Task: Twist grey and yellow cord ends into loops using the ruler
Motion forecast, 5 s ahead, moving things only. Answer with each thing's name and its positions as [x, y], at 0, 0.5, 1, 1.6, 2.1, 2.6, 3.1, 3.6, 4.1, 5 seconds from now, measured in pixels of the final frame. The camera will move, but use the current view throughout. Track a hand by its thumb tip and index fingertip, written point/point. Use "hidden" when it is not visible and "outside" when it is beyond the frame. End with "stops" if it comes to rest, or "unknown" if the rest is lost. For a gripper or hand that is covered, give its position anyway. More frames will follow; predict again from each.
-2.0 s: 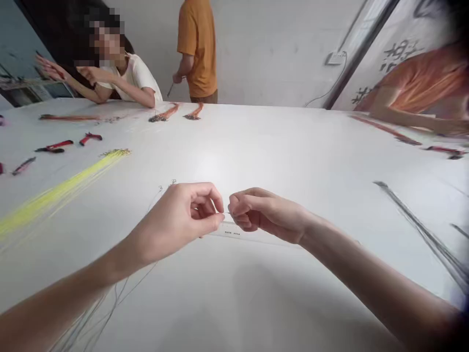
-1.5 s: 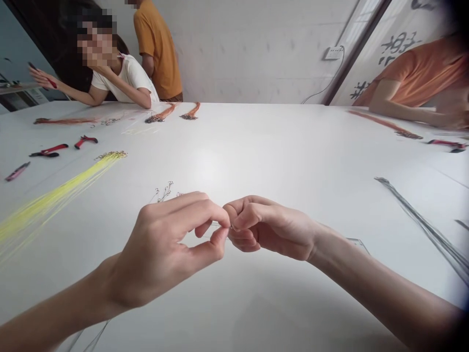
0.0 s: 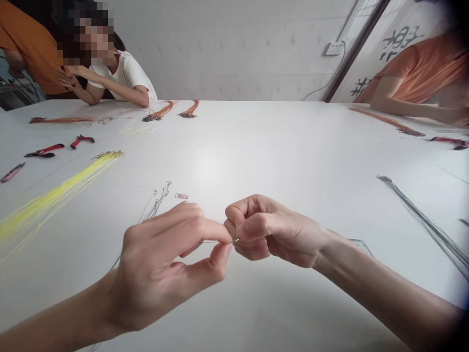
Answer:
grey cord with metal clasp: [232, 242] [229, 241] [229, 239] [228, 238] [227, 237] [226, 233] stops
left hand: [216, 233]/[224, 247] [211, 236]/[221, 247] [213, 235]/[223, 244] [212, 232]/[220, 243] [211, 231]/[217, 242] [211, 231]/[216, 238] [212, 228]/[217, 236] [212, 224]/[217, 234] [210, 225]/[217, 234] [208, 228]/[215, 235]
right hand: [238, 236]/[265, 235] [238, 238]/[263, 234] [234, 236]/[261, 233] [235, 236]/[259, 236] [236, 233]/[266, 235] [232, 231]/[261, 235] [231, 228]/[261, 232] [226, 226]/[259, 233] stops

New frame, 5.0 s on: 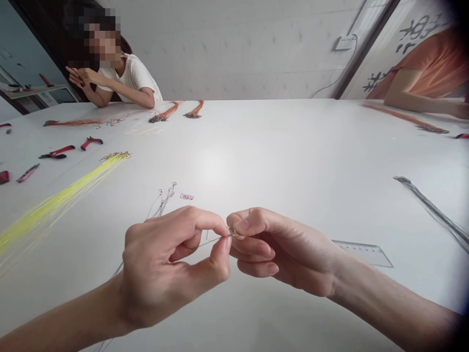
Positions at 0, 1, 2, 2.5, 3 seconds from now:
grey cord with metal clasp: [230, 235] [229, 232] [264, 238] [404, 265] outside
left hand: [214, 231]/[221, 239] [214, 229]/[218, 236] [248, 268]/[251, 283] unknown
right hand: [234, 229]/[265, 235] [231, 226]/[262, 234] [267, 154]/[273, 163] outside outside

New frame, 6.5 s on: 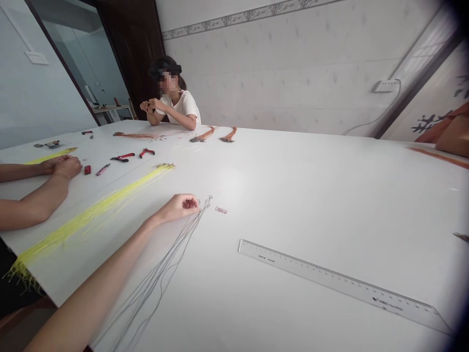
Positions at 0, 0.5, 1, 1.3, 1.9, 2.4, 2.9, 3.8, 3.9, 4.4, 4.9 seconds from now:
grey cord with metal clasp: hidden hidden hidden [180, 248] [182, 246] [185, 252] [182, 259] [200, 275] [202, 274] [211, 265] [203, 263]
bundle of grey cords: [167, 264] [167, 264] [167, 264] [167, 264] [167, 264] [167, 264] [170, 259] [168, 258] [168, 256] [182, 238] [182, 238]

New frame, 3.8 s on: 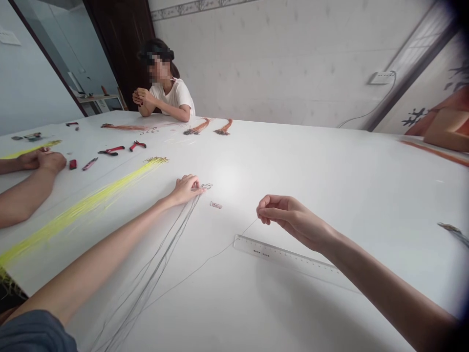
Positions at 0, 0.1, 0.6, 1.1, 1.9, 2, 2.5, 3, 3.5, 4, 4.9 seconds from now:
grey cord with metal clasp: [192, 274] [194, 273] [204, 263] [196, 260] [184, 274] stops
bundle of grey cords: [161, 254] [162, 252] [176, 233] stops
left hand: [205, 189]/[199, 189] [206, 185]/[201, 185] [243, 212]/[247, 217] [239, 225]/[241, 229] [236, 233]/[234, 240] [236, 234]/[234, 241] [238, 239]/[235, 246] [234, 240]/[235, 246] [234, 240]/[235, 246] [234, 240]/[236, 245] [234, 234]/[238, 232]
right hand: [259, 212]/[264, 217] [262, 211]/[266, 216] [247, 211]/[250, 217] [246, 224]/[244, 230] [250, 234]/[251, 241] stops

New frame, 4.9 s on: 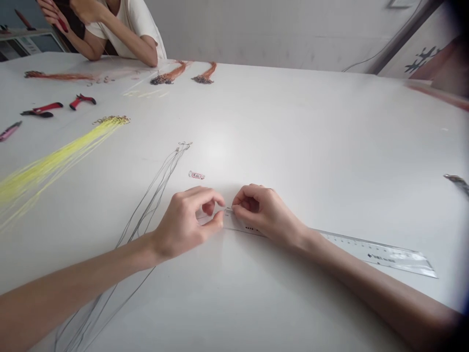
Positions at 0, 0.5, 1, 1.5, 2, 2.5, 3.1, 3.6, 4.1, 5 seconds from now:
grey cord with metal clasp: [149, 276] [141, 287] [143, 288] [144, 287] [147, 280] [155, 272] [157, 272] [161, 272] stops
left hand: [219, 211]/[223, 209] [225, 216]/[229, 215] [223, 221]/[229, 236] [215, 210]/[221, 221] [216, 212]/[220, 221] [217, 214]/[222, 225] [217, 215]/[222, 226] [220, 216]/[226, 229] [221, 222]/[224, 237] [220, 222]/[224, 242]
right hand: [239, 209]/[240, 215] [238, 215]/[252, 222] [236, 225]/[260, 226] [235, 210]/[237, 208] [234, 216]/[236, 221] [232, 221]/[235, 223] [233, 222]/[237, 227] [233, 225]/[242, 232] [235, 231]/[245, 238] [234, 230]/[244, 240]

